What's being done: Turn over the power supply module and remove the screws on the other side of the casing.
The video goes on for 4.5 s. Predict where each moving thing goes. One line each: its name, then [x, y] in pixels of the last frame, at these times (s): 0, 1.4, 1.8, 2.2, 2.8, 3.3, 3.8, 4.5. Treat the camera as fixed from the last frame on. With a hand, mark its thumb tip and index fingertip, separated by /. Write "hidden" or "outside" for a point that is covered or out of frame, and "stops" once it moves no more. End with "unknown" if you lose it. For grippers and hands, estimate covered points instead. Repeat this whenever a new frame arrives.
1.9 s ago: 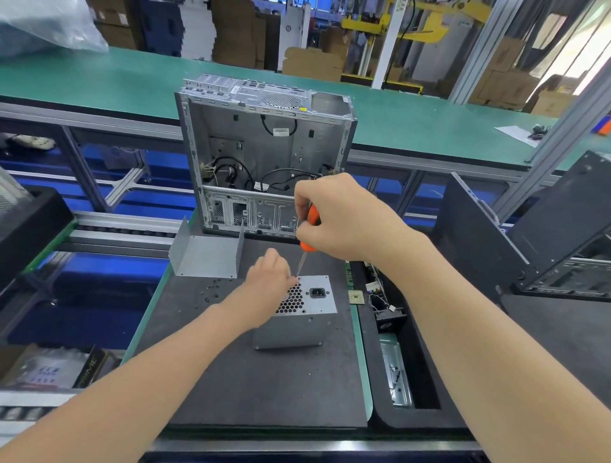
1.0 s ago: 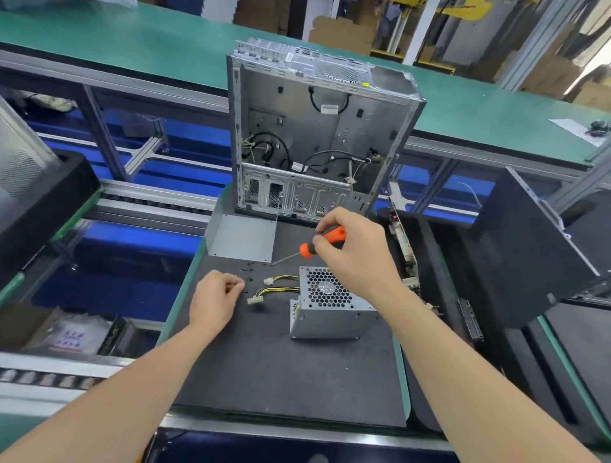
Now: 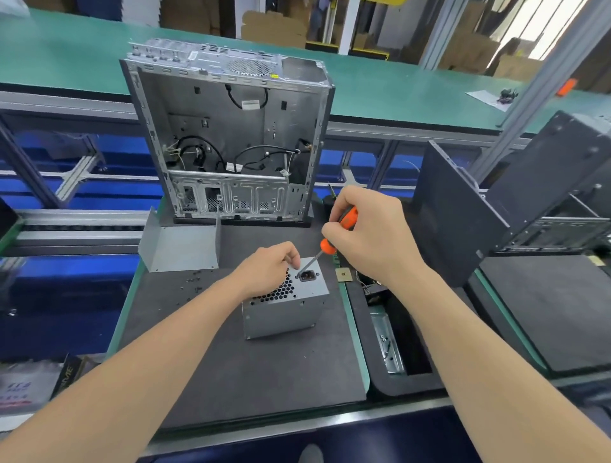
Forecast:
orange and black screwdriver: [330, 244] [308, 234] [306, 231] [303, 232] [301, 232] [300, 226] [306, 231] [312, 231]
left hand: [274, 261]/[295, 266] [296, 279]/[304, 277] [300, 276]/[300, 275] [297, 275]/[296, 276] [297, 274]/[294, 278] [305, 263]/[306, 263] [293, 257]/[306, 255] [294, 259]/[306, 262]
right hand: [335, 230]/[336, 227] [303, 218]/[303, 199] [293, 193]/[318, 195] [310, 223]/[284, 221] [307, 233]/[293, 223] [286, 210]/[300, 198] [279, 194]/[316, 195] [280, 196]/[323, 195]

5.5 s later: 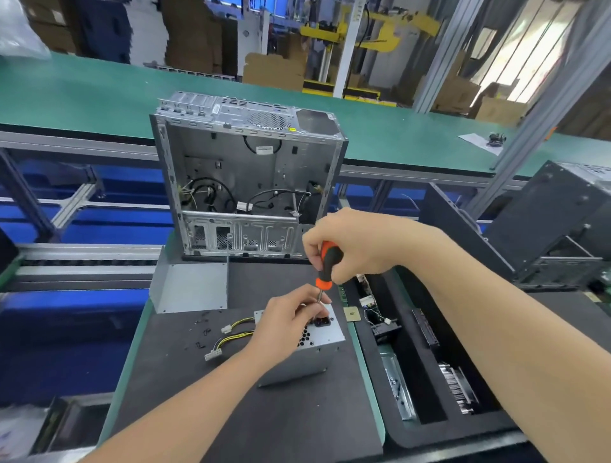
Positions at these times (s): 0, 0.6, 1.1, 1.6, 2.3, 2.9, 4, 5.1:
orange and black screwdriver: [325, 277] [323, 279] [331, 281] [330, 279] [329, 283] [328, 283] [339, 278] [284, 277]
left hand: [314, 305]/[326, 303] [313, 304]/[326, 303] [312, 305]/[324, 309] [315, 305]/[325, 308] [317, 308]/[326, 309] [314, 307]/[325, 305] [308, 320]/[317, 319] [203, 342]/[201, 337]
right hand: [335, 274]/[324, 269] [311, 257]/[321, 251] [299, 251]/[349, 245] [338, 275]/[323, 276] [340, 276]/[321, 280] [335, 272]/[330, 277] [333, 264]/[332, 259] [281, 261]/[281, 257]

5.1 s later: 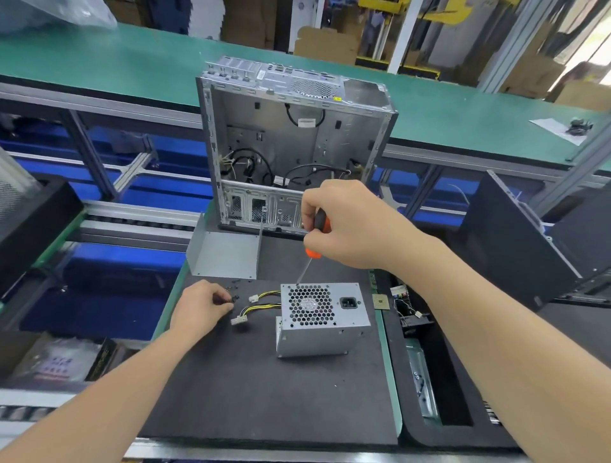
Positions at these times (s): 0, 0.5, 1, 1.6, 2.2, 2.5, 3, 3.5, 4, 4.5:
orange and black screwdriver: [313, 251] [360, 253] [400, 270] [395, 269] [392, 266] [388, 267] [385, 263] stops
left hand: [231, 307]/[230, 302] [260, 261]/[265, 264] [331, 289]/[372, 293] [329, 291]/[368, 296] [331, 291]/[366, 299] [331, 294]/[368, 299] [364, 298]/[373, 297] [361, 296]/[369, 302] [358, 298]/[365, 302] [363, 300]/[370, 301]
right hand: [312, 234]/[312, 230] [354, 233]/[359, 231] [394, 249]/[401, 248] [391, 248]/[397, 247] [389, 245]/[393, 242] [386, 250]/[385, 243] [375, 246]/[380, 244] [364, 226]/[389, 226] [364, 220]/[407, 225] [378, 249]/[379, 244]

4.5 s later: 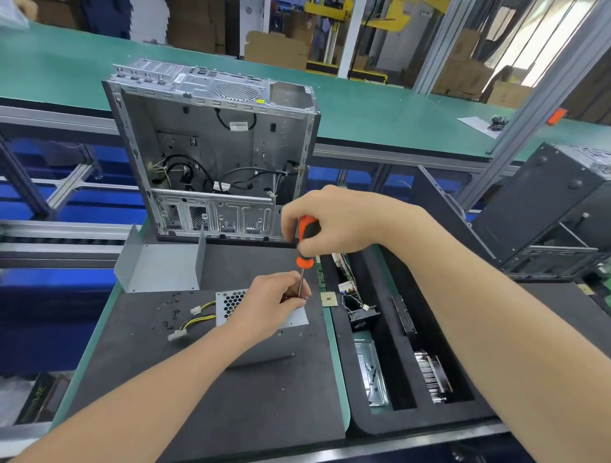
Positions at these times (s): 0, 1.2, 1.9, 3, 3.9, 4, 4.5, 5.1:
left hand: [300, 299]/[305, 300] [301, 299]/[305, 297] [302, 299]/[304, 299] [304, 299]/[304, 298] [300, 296]/[304, 297] [298, 296]/[303, 298] [273, 291]/[308, 293] [301, 300]/[306, 298]
right hand: [297, 248]/[299, 243] [335, 251]/[318, 267] [320, 256]/[304, 266] [289, 227]/[323, 230] [316, 253]/[299, 250] [308, 257]/[292, 246] [301, 249]/[300, 248] [309, 236]/[309, 235]

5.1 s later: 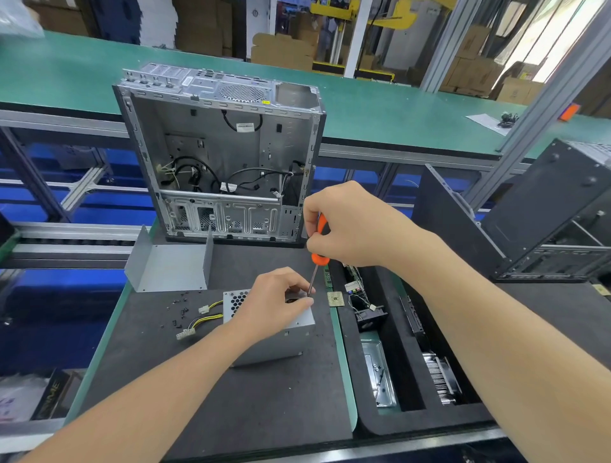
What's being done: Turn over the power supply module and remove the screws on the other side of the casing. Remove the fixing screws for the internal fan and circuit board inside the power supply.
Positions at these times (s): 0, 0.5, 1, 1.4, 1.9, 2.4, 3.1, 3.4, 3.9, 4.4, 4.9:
orange and black screwdriver: [320, 256] [299, 239] [235, 245] [239, 254] [276, 277] [282, 276] [288, 319] [294, 324] [305, 317] [298, 314] [298, 309]
grey metal power supply unit: [271, 327] [271, 327] [271, 327] [271, 327] [270, 322] [274, 312] [269, 331] [272, 333] stops
small black cooling fan: hidden hidden hidden hidden hidden hidden [263, 348] [264, 348] [265, 345] [262, 339] [261, 327]
left hand: [307, 299]/[312, 298] [280, 274]/[273, 275] [171, 313]/[174, 307] [177, 309]/[178, 303] [250, 302]/[250, 302] [251, 316]/[249, 303] [256, 366]/[255, 350] [255, 342]/[258, 341] [258, 337]/[270, 338] [249, 331]/[265, 329] [260, 298]/[274, 299]
right hand: [315, 235]/[315, 234] [302, 219]/[301, 217] [251, 230]/[251, 232] [250, 250]/[260, 248] [276, 298]/[285, 298] [283, 311]/[294, 296] [285, 353]/[291, 350] [313, 340]/[299, 347] [317, 335]/[305, 340] [310, 331]/[299, 330] [300, 322]/[297, 304]

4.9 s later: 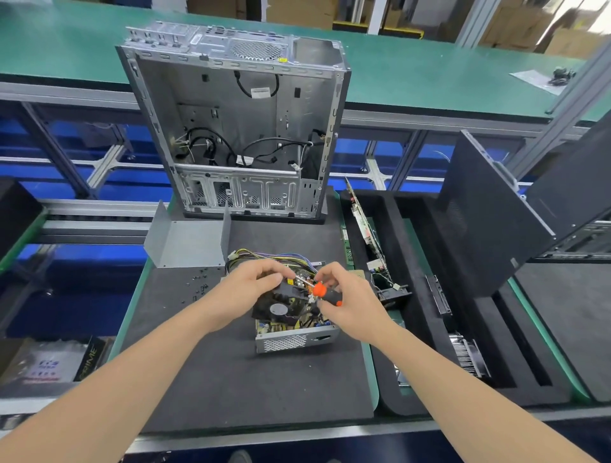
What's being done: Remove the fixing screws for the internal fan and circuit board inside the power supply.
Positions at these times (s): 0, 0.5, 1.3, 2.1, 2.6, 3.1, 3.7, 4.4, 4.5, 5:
orange and black screwdriver: [319, 289] [339, 275] [364, 329] stops
small black cooling fan: [281, 305] [282, 299] [286, 321] [307, 308] [306, 309] [305, 308] [305, 309] [278, 316] [277, 310] [233, 264]
left hand: [279, 276]/[293, 278] [285, 261]/[286, 269] [301, 283]/[295, 292] [319, 311]/[321, 304] [317, 312]/[315, 305] [315, 311]/[315, 305] [316, 313]/[315, 305] [281, 326]/[285, 309] [282, 317]/[284, 302] [232, 243]/[236, 236]
right hand: [321, 302]/[317, 283] [334, 286]/[335, 273] [330, 321]/[335, 321] [325, 321]/[333, 324] [331, 318]/[337, 320] [333, 318]/[332, 319] [332, 313]/[337, 310] [328, 318]/[329, 313] [320, 313]/[325, 309] [252, 247]/[262, 238]

